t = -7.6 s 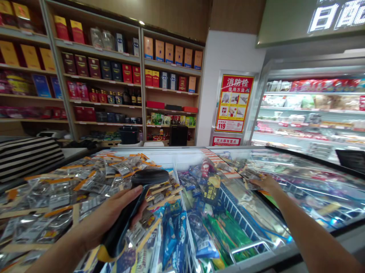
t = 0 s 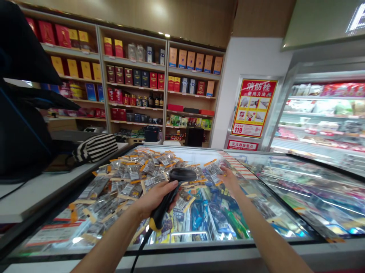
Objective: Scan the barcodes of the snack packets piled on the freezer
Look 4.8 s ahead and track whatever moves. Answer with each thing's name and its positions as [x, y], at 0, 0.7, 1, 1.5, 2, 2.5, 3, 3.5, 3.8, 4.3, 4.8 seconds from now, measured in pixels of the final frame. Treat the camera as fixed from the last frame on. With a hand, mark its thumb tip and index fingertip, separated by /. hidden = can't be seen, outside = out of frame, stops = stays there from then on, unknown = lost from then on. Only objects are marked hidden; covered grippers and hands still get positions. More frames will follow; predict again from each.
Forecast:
black and yellow barcode scanner: [171, 193] [166, 189] [168, 189] [173, 188] [176, 190] [176, 192] [178, 189] [174, 186] [168, 186] [174, 187] [186, 192]
clear snack packet with orange ends: [214, 172] [205, 174] [192, 176] hidden hidden hidden hidden hidden hidden hidden hidden
clear snack packet with orange ends: hidden hidden hidden [228, 172] [226, 179] [226, 174] [219, 172] [216, 173] [203, 169] [197, 176] hidden
clear snack packet with orange ends: [265, 209] [265, 209] [265, 209] [265, 209] [265, 209] [265, 209] [265, 209] [265, 209] [265, 209] [265, 209] [240, 189]
left hand: [178, 182]/[177, 194] [173, 177]/[176, 186] [174, 177]/[175, 187] [179, 177]/[180, 187] [183, 180]/[184, 192] [182, 181]/[184, 192] [185, 178]/[186, 188] [180, 176]/[181, 186] [175, 174]/[175, 184] [181, 176]/[182, 187] [194, 180]/[193, 193]
right hand: [218, 175]/[219, 168] [210, 172]/[210, 169] [198, 169]/[198, 167] [224, 175]/[224, 173] [229, 183]/[231, 181] [230, 178]/[229, 180] [223, 174]/[222, 174] [221, 173]/[220, 173] [207, 169]/[207, 167] [226, 178]/[230, 173] [237, 191]/[238, 185]

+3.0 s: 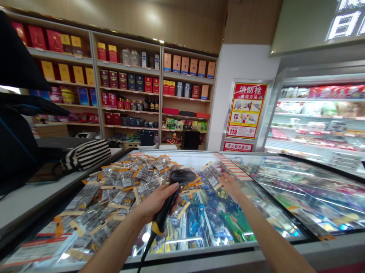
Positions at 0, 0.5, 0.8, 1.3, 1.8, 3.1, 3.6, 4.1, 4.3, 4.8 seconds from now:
black and yellow barcode scanner: [171, 195] [167, 193] [160, 192] [167, 193] [180, 198] [169, 197] [166, 195] [160, 195] [163, 196] [190, 197]
clear snack packet with orange ends: [212, 176] [209, 176] [196, 173] [191, 181] hidden hidden hidden hidden hidden hidden
clear snack packet with orange ends: [257, 210] [257, 210] [257, 210] [257, 210] [231, 192] [215, 175] [212, 173] [189, 176] [191, 178] hidden
clear snack packet with orange ends: [310, 224] [310, 224] [310, 224] [310, 224] [310, 224] [310, 224] [310, 224] [310, 224] [310, 224] [296, 212]
left hand: [178, 184]/[179, 194] [173, 181]/[174, 192] [167, 179]/[168, 190] [174, 182]/[175, 192] [187, 185]/[186, 199] [176, 185]/[176, 196] [174, 183]/[175, 194] [168, 182]/[169, 192] [172, 183]/[173, 193] [198, 186]/[198, 198]
right hand: [218, 177]/[217, 177] [216, 176]/[215, 177] [202, 172]/[202, 170] [222, 181]/[225, 176] [232, 194]/[233, 187] [227, 171]/[226, 172] [224, 170]/[223, 171] [197, 175]/[194, 169] [206, 175]/[205, 169] [292, 208]/[296, 206]

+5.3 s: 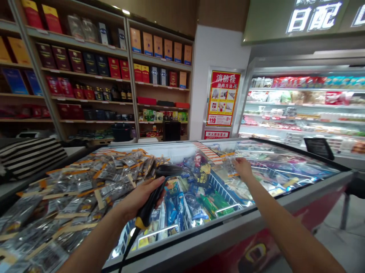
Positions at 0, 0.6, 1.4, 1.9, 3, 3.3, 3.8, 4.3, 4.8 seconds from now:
black and yellow barcode scanner: [156, 192] [107, 206] [120, 202] [118, 200] [100, 204] [104, 202] [108, 199] [120, 190] [116, 190]
clear snack packet with orange ends: [229, 165] [174, 164] [178, 162] [178, 162] [169, 171] [168, 171] [168, 171] hidden hidden
left hand: [164, 178]/[166, 189] [118, 187]/[121, 203] [131, 186]/[134, 196] [130, 185]/[131, 198] [112, 186]/[117, 197] [113, 183]/[117, 196] [116, 182]/[121, 196] [124, 175]/[129, 185] [122, 177]/[128, 186]
right hand: [233, 161]/[234, 161] [185, 158]/[189, 158] [185, 164]/[189, 161] [185, 164]/[188, 161] [178, 168]/[175, 170] [179, 167]/[180, 165] [181, 168]/[181, 165] [156, 167]/[155, 164] [175, 163]/[177, 162]

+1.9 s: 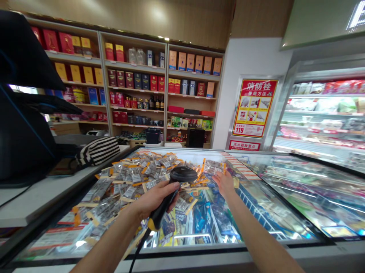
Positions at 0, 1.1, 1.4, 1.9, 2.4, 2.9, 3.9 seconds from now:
black and yellow barcode scanner: [170, 193] [156, 194] [158, 193] [159, 191] [167, 185] [164, 185] [154, 179]
clear snack packet with orange ends: [213, 169] [200, 176] [199, 176] [199, 176] hidden hidden hidden
left hand: [179, 183]/[179, 195] [165, 181]/[167, 191] [164, 179]/[166, 190] [165, 178]/[167, 191] [170, 174]/[173, 183] [169, 175]/[172, 183] [157, 168]/[164, 174]
right hand: [217, 172]/[220, 169] [209, 175]/[205, 177] [210, 174]/[210, 173] [213, 175]/[212, 172] [194, 170]/[192, 168] [206, 170]/[207, 169] [185, 170]/[186, 170]

